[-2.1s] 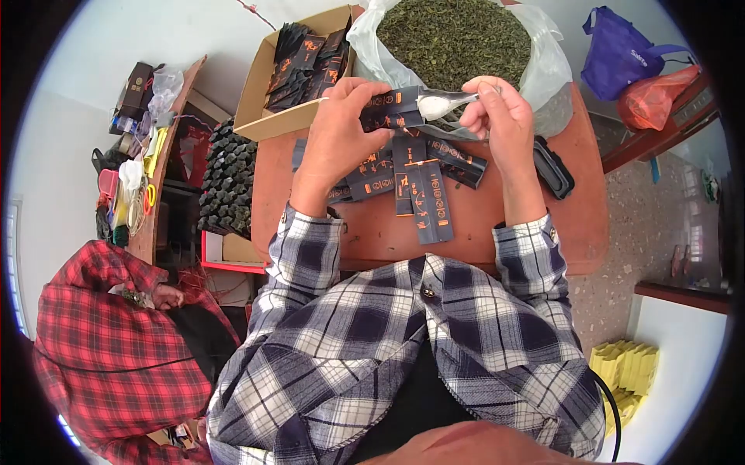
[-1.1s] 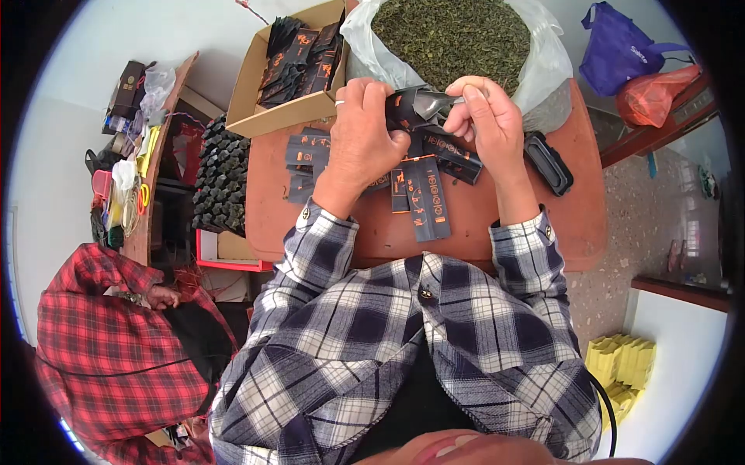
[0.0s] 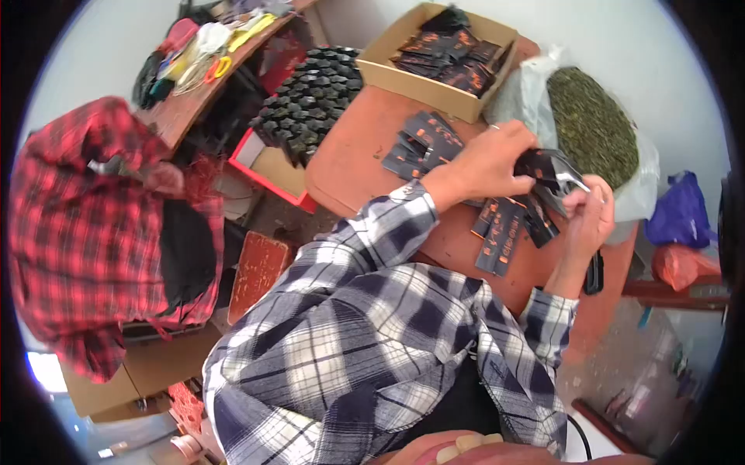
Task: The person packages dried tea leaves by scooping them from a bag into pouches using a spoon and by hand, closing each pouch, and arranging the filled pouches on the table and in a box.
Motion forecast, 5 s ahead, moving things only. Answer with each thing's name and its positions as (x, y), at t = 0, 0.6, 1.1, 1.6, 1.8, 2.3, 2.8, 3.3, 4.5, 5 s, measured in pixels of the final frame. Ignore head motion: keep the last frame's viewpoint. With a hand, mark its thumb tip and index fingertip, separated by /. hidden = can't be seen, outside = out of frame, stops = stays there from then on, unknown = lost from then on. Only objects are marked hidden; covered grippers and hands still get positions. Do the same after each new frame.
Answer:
metal spoon: (567, 177) (601, 159) (602, 163) (603, 167) (603, 164) (589, 158) (608, 168) hidden (592, 159) (605, 169)
black tea pouch with orange print: (536, 165) (532, 156) (558, 155) (558, 154) (560, 155) (558, 155) (555, 150) (555, 151) (563, 157) (559, 156)
left hand: (526, 179)/(531, 147) (528, 165)/(530, 142) (554, 171)/(548, 148) (551, 168)/(542, 142) (551, 167)/(544, 140) (550, 165)/(546, 140) (548, 163)/(540, 137) (550, 166)/(544, 141) stops
right hand: (598, 186)/(587, 175) (629, 175)/(618, 164) (585, 165)/(577, 163) (621, 168)/(612, 159) (625, 166)/(614, 159) (605, 160)/(597, 154) (630, 173)/(622, 165) (595, 178)/(593, 182) (612, 161)/(600, 155) (626, 175)/(617, 167)

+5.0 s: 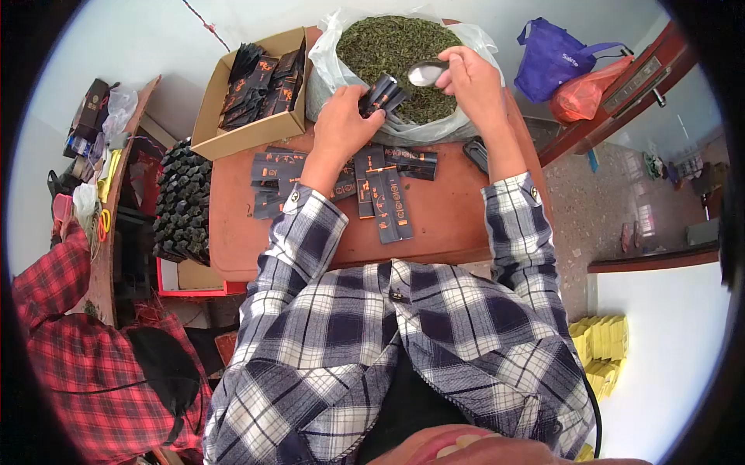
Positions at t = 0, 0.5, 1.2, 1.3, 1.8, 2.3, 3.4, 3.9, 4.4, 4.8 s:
metal spoon: (428, 72) (418, 100) (410, 77) (400, 79) (424, 63) (431, 79) (416, 81) stops
black tea pouch with orange print: (382, 98) (367, 100) (381, 96) (380, 97) (363, 92) (198, 197) (172, 258) (165, 257) hidden hidden
left hand: (379, 113)/(364, 94) (369, 116)/(355, 88) (379, 117)/(363, 91) (378, 117)/(362, 91) (365, 114)/(350, 93) (215, 209)/(192, 197) (182, 259)/(173, 260) (173, 262)/(159, 262) (189, 240)/(177, 228) (238, 200)/(222, 179)
right hand: (452, 59)/(441, 59) (439, 81)/(428, 85) (436, 62)/(421, 64) (417, 70)/(408, 71) (462, 61)/(449, 54) (467, 81)/(457, 72) (450, 76)/(442, 69) (453, 79)/(445, 72) (453, 79)/(445, 71) (451, 80)/(440, 74)

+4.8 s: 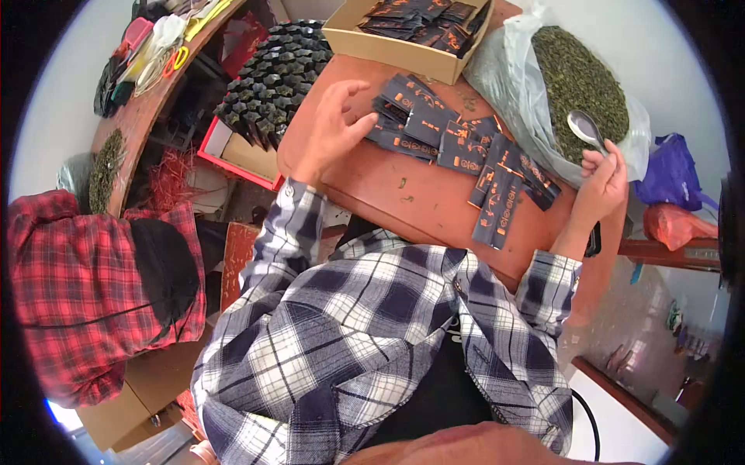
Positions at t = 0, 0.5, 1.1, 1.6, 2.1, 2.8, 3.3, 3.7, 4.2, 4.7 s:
metal spoon: (588, 131) (582, 131) (591, 133) (565, 129) (548, 131) (555, 140) (546, 141) (555, 141) (586, 135) (558, 116)
black tea pouch with orange print: (413, 95) (434, 100) (463, 69) (524, 117) (518, 125) (533, 135) (524, 135) (523, 131) (521, 125) (559, 114)
left hand: (371, 115)/(363, 84) (408, 114)/(404, 80) (459, 91)/(450, 45) (511, 133)/(521, 88) (501, 139)/(511, 98) (516, 148)/(528, 113) (508, 142)/(523, 112) (505, 140)/(513, 107) (504, 133)/(509, 101) (540, 125)/(540, 90)
right hand: (612, 155)/(606, 140) (606, 153)/(600, 138) (612, 158)/(606, 143) (593, 159)/(583, 144) (565, 149)/(559, 139) (580, 148)/(566, 140) (578, 152)/(564, 145) (583, 156)/(570, 147) (613, 157)/(603, 147) (571, 114)/(569, 118)

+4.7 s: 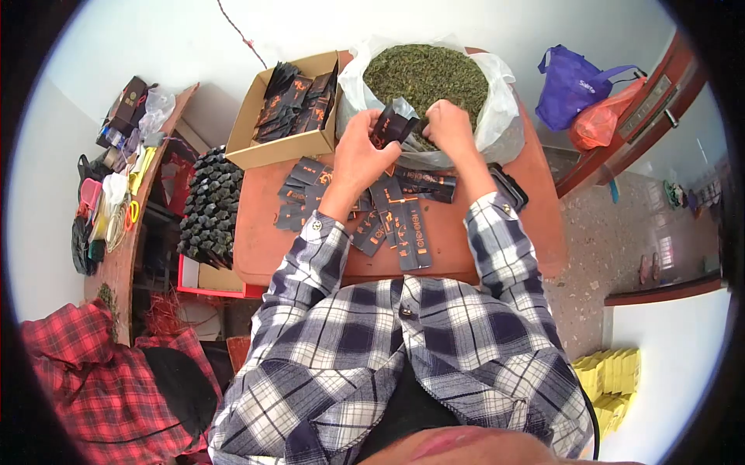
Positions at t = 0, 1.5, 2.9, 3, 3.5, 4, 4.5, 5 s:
metal spoon: (421, 122) (447, 97) (418, 110) (424, 115) (449, 138) (447, 126) (444, 114) (442, 103)
right hand: (429, 112)/(434, 116) (462, 85)/(454, 86) (429, 97)/(424, 102) (423, 101)/(421, 103) (461, 106)/(459, 117) (449, 98)/(444, 109) (448, 106)/(441, 111) (468, 91)/(456, 90)

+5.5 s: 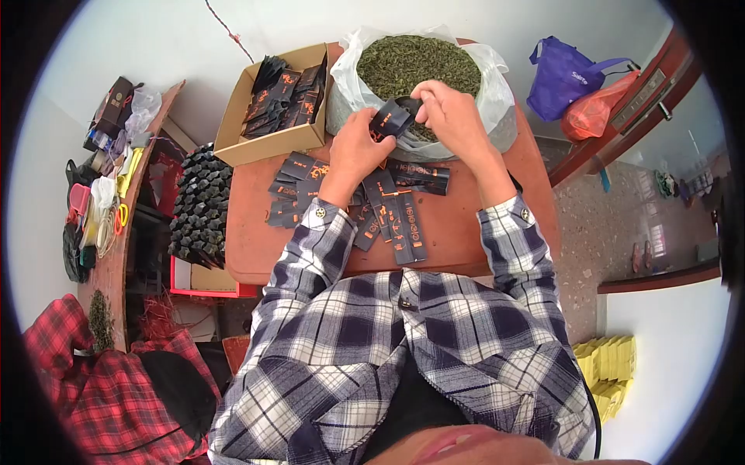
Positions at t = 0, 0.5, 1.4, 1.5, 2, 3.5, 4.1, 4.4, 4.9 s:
metal spoon: (411, 105) (409, 108) (406, 114) (408, 108) (417, 88) (438, 105) (435, 106) stops
black tea pouch with orange print: (390, 120) (385, 123) (387, 124) (382, 125) (363, 122) (178, 265) (183, 268) (179, 263) hidden
left hand: (390, 138)/(372, 113) (386, 144)/(373, 122) (387, 143)/(371, 120) (385, 145)/(370, 120) (371, 142)/(355, 116) (185, 265)/(173, 262) (188, 271)/(176, 269) (183, 270)/(167, 265) (183, 259)/(172, 256)
right hand: (428, 93)/(419, 97) (433, 98)/(426, 104) (417, 104)/(410, 106) (402, 116)/(399, 113) (449, 90)/(438, 84) (467, 108)/(463, 100) (465, 107)/(460, 99) stops

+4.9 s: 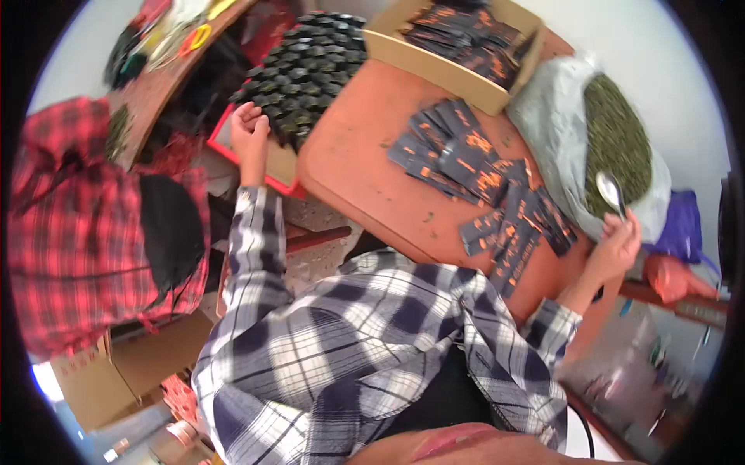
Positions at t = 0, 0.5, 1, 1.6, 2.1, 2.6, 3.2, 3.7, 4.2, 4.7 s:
metal spoon: (611, 193) (615, 197) (612, 198) (621, 203) (620, 203) (636, 203) (632, 201) (625, 192) (624, 192) (634, 201)
black tea pouch with orange print: (471, 170) (471, 170) (471, 170) (471, 170) (471, 170) (471, 170) (471, 170) (471, 170) (471, 170) (488, 174)
left hand: (264, 115)/(251, 104) (557, 404)/(604, 372) (560, 464)/(572, 464) (574, 166)/(604, 169) (556, 155)/(557, 151) (586, 141)/(585, 133) (560, 168)/(562, 163) (547, 177)/(548, 174) (499, 112)/(515, 95) (481, 179)/(504, 160)
right hand: (628, 222)/(627, 209) (628, 223)/(626, 210) (624, 220)/(620, 209) (631, 226)/(629, 213) (629, 225)/(628, 213) (639, 233)/(639, 220) (630, 227)/(633, 215) (626, 216)/(627, 204) (630, 218)/(629, 204) (639, 230)/(640, 216)

